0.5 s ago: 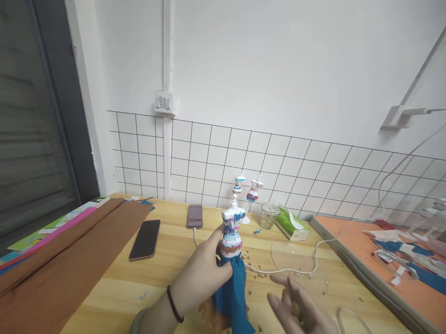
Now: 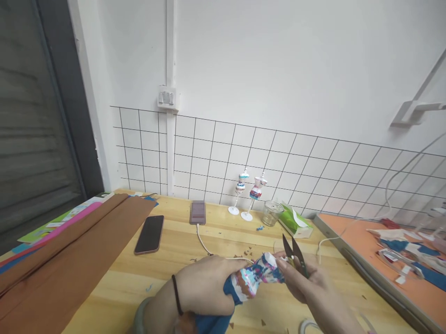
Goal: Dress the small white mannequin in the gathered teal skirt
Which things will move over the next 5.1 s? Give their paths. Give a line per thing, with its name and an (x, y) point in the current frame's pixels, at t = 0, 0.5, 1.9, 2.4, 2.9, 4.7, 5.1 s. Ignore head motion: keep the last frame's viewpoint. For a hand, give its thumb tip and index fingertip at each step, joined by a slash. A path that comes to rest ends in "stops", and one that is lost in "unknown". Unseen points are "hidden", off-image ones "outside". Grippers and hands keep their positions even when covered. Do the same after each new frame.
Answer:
small white mannequin with gathered teal skirt: (237, 286) (257, 241) hidden (274, 258) (257, 255) (257, 265) (254, 265)
black thread snips: (298, 259) (303, 273) (311, 274) (295, 271) (277, 272) (264, 286) (268, 289)
teal fabric piece with brown zigzag edge: (213, 325) (249, 264) hidden hidden (227, 257) (231, 265) (229, 264)
left hand: (233, 300)/(262, 278) (241, 245)/(245, 244) unknown
right hand: (276, 257)/(273, 262) (286, 258)/(287, 259) (290, 269)/(282, 260) (276, 267)/(274, 262) (255, 270)/(260, 257) (274, 304)/(272, 270) (266, 299)/(269, 268)

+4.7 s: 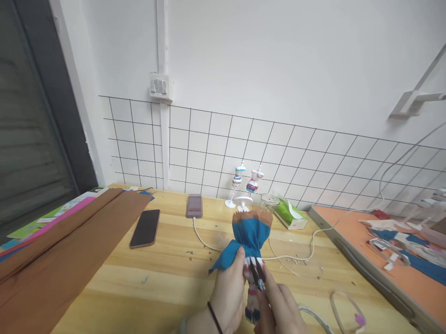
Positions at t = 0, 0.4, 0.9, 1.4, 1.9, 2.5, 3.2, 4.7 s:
black thread snips: (258, 276) (262, 279) (260, 276) (259, 269) (261, 267) (257, 264) (264, 275) (259, 291)
left hand: (247, 243)/(249, 253) (246, 244)/(248, 254) (247, 244)/(249, 248) (248, 244)/(249, 243) (251, 244)/(252, 248) (249, 244)/(250, 249) (245, 241)/(250, 243) (250, 247)/(249, 254)
right hand: (267, 293)/(267, 261) (260, 289)/(264, 260) (260, 288)/(266, 256) (261, 285)/(268, 255) (260, 284)/(267, 253) (264, 283)/(263, 254) (264, 286)/(265, 258) (253, 295)/(255, 288)

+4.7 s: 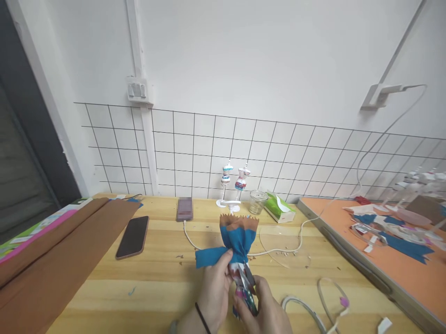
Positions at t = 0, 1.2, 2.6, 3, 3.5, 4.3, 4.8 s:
small white mannequin with gathered teal skirt: (238, 263) (238, 257) (239, 258) (242, 256) (266, 241) (232, 218) (206, 217)
black thread snips: (248, 289) (244, 282) (255, 280) (258, 278) (290, 252) (256, 203) (242, 198)
teal fabric piece with brown zigzag edge: (211, 257) (211, 259) (208, 254) (207, 254) (204, 242) (183, 293) (183, 293)
left hand: (234, 246)/(234, 253) (236, 248)/(232, 248) (235, 246)/(234, 244) (233, 245)/(234, 239) (227, 256)/(217, 264) (201, 241)/(199, 224) (211, 211)/(211, 204)
right hand: (241, 294)/(244, 286) (239, 287)/(241, 282) (240, 284)/(245, 276) (241, 283)/(247, 275) (286, 258)/(282, 268) (234, 203)/(239, 208) (245, 191)/(236, 209)

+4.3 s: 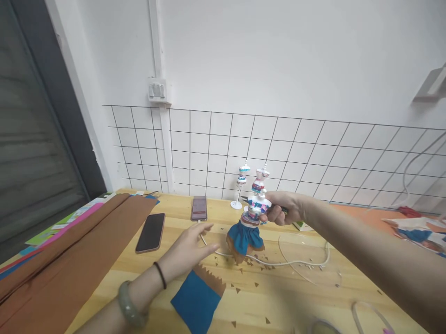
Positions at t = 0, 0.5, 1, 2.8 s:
small white mannequin with gathered teal skirt: (250, 222) (223, 220) (209, 219) (193, 211)
black thread snips: (277, 208) (261, 200) (259, 235) (250, 238)
left hand: (217, 244)/(214, 226) (229, 214)/(228, 206) (212, 208)/(212, 207) (193, 200)/(190, 202)
right hand: (253, 206)/(259, 212) (264, 193)/(254, 212) (259, 236)/(257, 230) (224, 262)/(226, 253)

